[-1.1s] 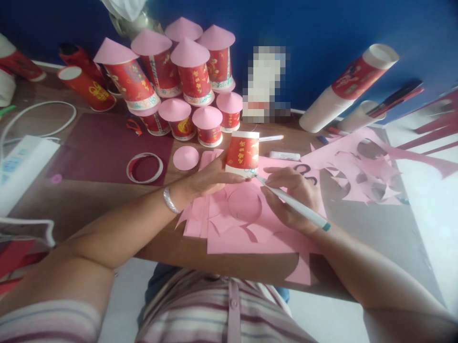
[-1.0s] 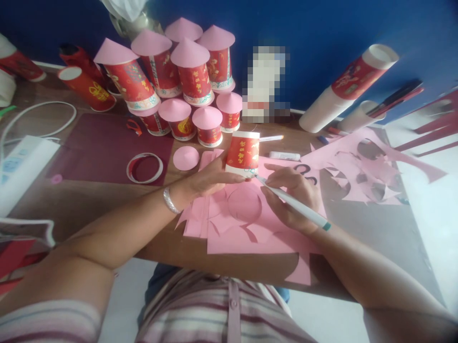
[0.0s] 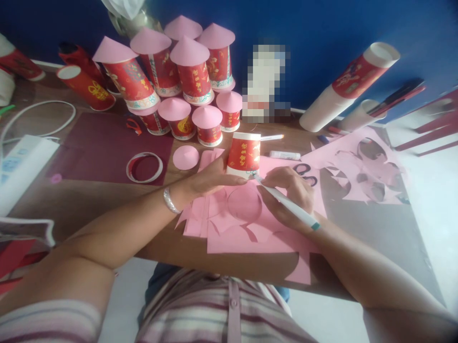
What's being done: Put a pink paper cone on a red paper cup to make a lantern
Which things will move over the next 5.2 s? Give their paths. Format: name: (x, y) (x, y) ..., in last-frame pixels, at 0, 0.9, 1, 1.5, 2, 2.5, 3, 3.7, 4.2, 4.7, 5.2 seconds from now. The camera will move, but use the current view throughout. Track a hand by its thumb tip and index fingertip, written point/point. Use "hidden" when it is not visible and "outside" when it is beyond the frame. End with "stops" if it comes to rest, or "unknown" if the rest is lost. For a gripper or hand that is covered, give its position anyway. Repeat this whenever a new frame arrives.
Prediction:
white marker pen with green end: (286, 202) (286, 202) (285, 202) (288, 194) (301, 186) (300, 189) (299, 189) (289, 199) (287, 200) (285, 206) (286, 205)
left hand: (251, 184)/(255, 159) (252, 184)/(255, 159) (252, 185)/(255, 159) (252, 186)/(253, 158) (251, 180)/(258, 149) (254, 175)/(262, 158) (255, 184)/(260, 167) (253, 187)/(258, 164) (254, 186)/(258, 163) (252, 186)/(255, 158) (252, 186)/(255, 162)
right hand: (262, 184)/(265, 187) (261, 185)/(263, 188) (260, 186)/(263, 190) (258, 187)/(262, 189) (268, 180)/(274, 183) (267, 183)/(272, 185) (266, 184)/(270, 185) (259, 188)/(261, 189) stops

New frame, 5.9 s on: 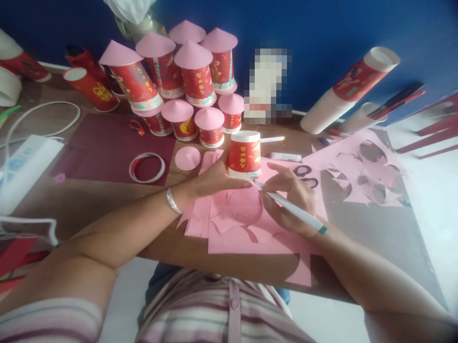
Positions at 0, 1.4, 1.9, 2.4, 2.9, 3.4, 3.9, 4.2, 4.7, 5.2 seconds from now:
white marker pen with green end: (290, 206) (284, 205) (282, 206) (307, 186) (306, 185) (299, 186) (291, 191) (293, 190) (291, 204) (289, 207)
left hand: (257, 185)/(255, 166) (256, 188)/(254, 158) (255, 189)/(252, 155) (254, 186)/(261, 155) (257, 185)/(265, 146) (252, 180)/(261, 152) (254, 190)/(254, 161) (253, 189)/(255, 157) (256, 183)/(258, 158) (255, 184)/(258, 165)
right hand: (263, 191)/(265, 195) (259, 188)/(260, 191) (258, 189)/(259, 193) (274, 178)/(280, 177) (274, 179)/(279, 179) (267, 181)/(273, 181) (261, 188)/(264, 187) (262, 186)/(267, 186) (263, 189)/(265, 189) (264, 188)/(263, 188)

